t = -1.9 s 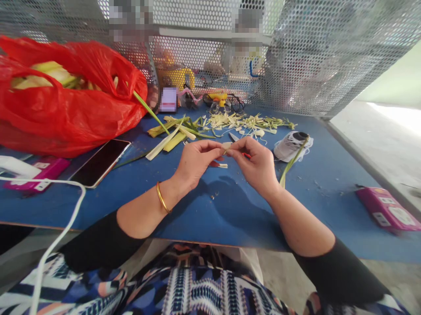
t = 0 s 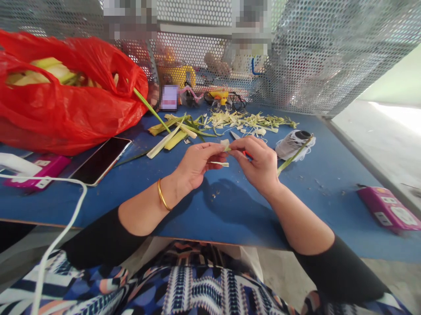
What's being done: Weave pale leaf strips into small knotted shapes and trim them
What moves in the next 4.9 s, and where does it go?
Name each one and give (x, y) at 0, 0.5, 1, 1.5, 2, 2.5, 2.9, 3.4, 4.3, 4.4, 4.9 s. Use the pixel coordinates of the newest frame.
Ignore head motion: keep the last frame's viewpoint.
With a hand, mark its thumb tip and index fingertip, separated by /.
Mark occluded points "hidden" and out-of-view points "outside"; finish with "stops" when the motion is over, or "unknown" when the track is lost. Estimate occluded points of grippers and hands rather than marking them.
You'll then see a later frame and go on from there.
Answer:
small folded pale leaf piece: (226, 145) (227, 148) (228, 149) (228, 148) (230, 149) (227, 150) (229, 147) (226, 147) (238, 166) stops
left hand: (229, 146)/(225, 150) (230, 147)/(227, 149) (231, 146)/(227, 151) (232, 146)/(227, 150) (232, 147)/(230, 151) (223, 149)/(225, 155) (236, 148)/(228, 150) (235, 147)/(227, 150) (246, 166)/(239, 169) stops
right hand: (232, 150)/(229, 153) (232, 150)/(233, 153) (232, 149)/(231, 150) (234, 148)/(227, 152) (232, 147)/(232, 147) (226, 151)/(226, 156) (229, 149)/(229, 155) (255, 160)/(253, 160) (267, 146)/(263, 151) (266, 146)/(262, 151) (265, 144)/(261, 146)

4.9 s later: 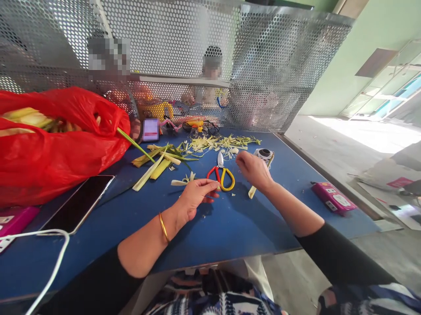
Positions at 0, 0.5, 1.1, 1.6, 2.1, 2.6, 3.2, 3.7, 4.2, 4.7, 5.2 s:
small folded pale leaf piece: (218, 184) (224, 192) (220, 190) (220, 190) (215, 185) (208, 173) (211, 181) (212, 183) (213, 184) (214, 185) (205, 169)
scissors with red and yellow handles: (220, 171) (220, 171) (220, 171) (220, 171) (220, 171) (220, 169) (271, 206) (264, 199) (250, 193) (259, 203) (259, 203)
long tapered green leaf strip: (253, 189) (253, 189) (254, 180) (287, 180) stops
length of white thread: hidden (223, 198) (223, 209) (222, 206) (228, 188) (235, 169) (227, 180) (226, 182) (221, 185) (216, 191) (220, 188)
left hand: (224, 183)/(220, 187) (225, 190)/(225, 191) (221, 190)/(221, 192) (219, 190)/(221, 193) (214, 185)/(216, 188) (205, 174)/(208, 175) (208, 181)/(211, 182) (211, 183)/(212, 184) (214, 183)/(213, 186) (215, 183)/(215, 187) (208, 168)/(204, 171)
right hand: (238, 162)/(235, 163) (221, 207)/(222, 214) (258, 173)/(259, 164) (274, 160)/(278, 159) (254, 157)/(261, 150) (216, 180)/(222, 176) (266, 219)/(261, 208) (254, 190)/(255, 202) (245, 194)/(252, 193) (215, 188)/(212, 185) (244, 180)/(240, 182)

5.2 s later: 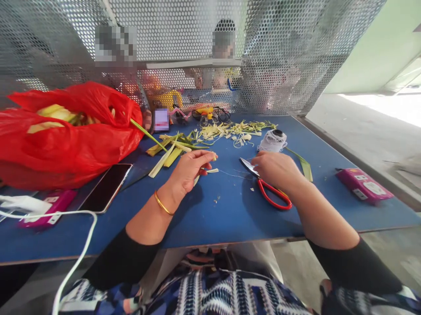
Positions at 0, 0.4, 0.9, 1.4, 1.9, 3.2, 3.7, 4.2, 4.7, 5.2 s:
small folded pale leaf piece: (216, 156) (215, 153) (212, 149) (223, 146) (220, 147) (217, 165) (217, 164) hidden hidden hidden
knotted pale leaf shape with fanned ends: (205, 172) (205, 172) (205, 172) (204, 172) (208, 158) (212, 168) (213, 168) (211, 165) (212, 168) (215, 170)
left hand: (218, 154)/(215, 157) (218, 151)/(216, 154) (210, 146)/(212, 150) (205, 171)/(202, 173) (215, 152)/(212, 159) (220, 165)/(216, 170) (219, 163)/(217, 171) (217, 163)/(214, 167) (218, 172)/(217, 173) (219, 171)/(215, 174)
right hand: (257, 167)/(253, 169) (210, 155)/(212, 159) (213, 152)/(215, 156) (224, 147)/(225, 152) (222, 149)/(224, 153) (217, 165)/(221, 168) (218, 163)/(222, 167) (222, 160)/(217, 160) (215, 165)/(218, 168) (215, 165)/(217, 164)

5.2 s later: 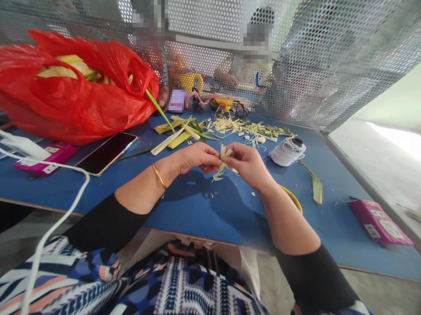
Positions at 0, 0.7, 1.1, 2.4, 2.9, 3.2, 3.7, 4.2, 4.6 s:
knotted pale leaf shape with fanned ends: (223, 159) (228, 151) (225, 151) (223, 152) stops
left hand: (225, 165)/(220, 167) (234, 152)/(228, 154) (231, 152)/(226, 150) (228, 155)/(225, 154) (224, 151)/(222, 153) (225, 154)/(222, 155) (228, 154)/(223, 158) (226, 155)/(222, 157) (223, 152)/(221, 154)
right hand: (221, 158)/(224, 157) (229, 148)/(231, 147) (227, 147)/(230, 150) (229, 155)/(226, 157) (228, 151)/(224, 132) (227, 151)/(220, 154) (230, 152)/(224, 157) (238, 146)/(233, 149) (259, 158)/(252, 159)

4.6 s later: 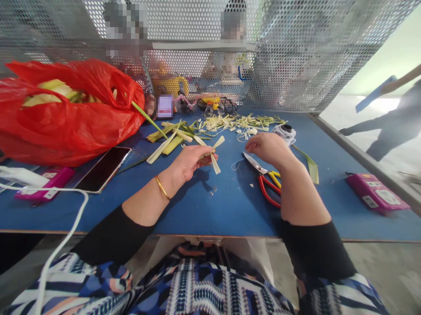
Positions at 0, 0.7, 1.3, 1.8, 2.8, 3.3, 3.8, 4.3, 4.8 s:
knotted pale leaf shape with fanned ends: (212, 151) (213, 151) (217, 153) (215, 153) (209, 148) (220, 167) (214, 145) (211, 147) (218, 161)
length of white thread: (236, 164) (233, 162) (225, 150) (220, 154) (218, 148) (222, 157) (216, 147) (211, 151) (219, 154)
left hand: (215, 149)/(214, 152) (218, 148)/(218, 151) (217, 152)/(220, 151) (217, 151)/(218, 151) (212, 147)/(211, 151) (227, 169)/(224, 168) (217, 143)/(215, 145) (215, 147)/(213, 148) (225, 166)/(222, 162)
right hand: (252, 150)/(246, 152) (231, 150)/(232, 152) (225, 146)/(228, 149) (223, 147)/(229, 148) (225, 148)/(227, 152) (223, 149)/(224, 154) (213, 148)/(223, 154) (215, 154)/(214, 161) (222, 149)/(225, 154)

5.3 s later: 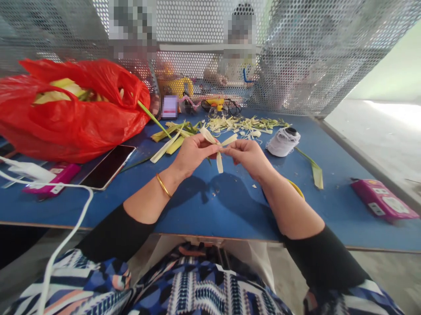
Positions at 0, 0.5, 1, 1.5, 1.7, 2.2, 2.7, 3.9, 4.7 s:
knotted pale leaf shape with fanned ends: (218, 147) (219, 158) (219, 146) (215, 148) (216, 150) (222, 159) (215, 146) (220, 172) (219, 174)
length of white thread: (221, 150) (221, 154) (222, 149) (218, 152) (218, 153) (225, 156) (219, 149) (218, 167) (215, 170)
left hand: (224, 147)/(219, 146) (223, 162)/(220, 159) (222, 146)/(217, 144) (217, 149)/(214, 148) (217, 151)/(214, 150) (229, 163)/(223, 159) (216, 148)/(213, 148) (211, 169)/(216, 169) (210, 172)/(210, 175)
right hand: (221, 150)/(228, 156) (225, 151)/(223, 155) (222, 149)/(222, 152) (222, 153)/(221, 161) (221, 154)/(219, 162) (224, 152)/(227, 156) (220, 152)/(225, 158) (227, 164)/(223, 168) (226, 169)/(220, 172)

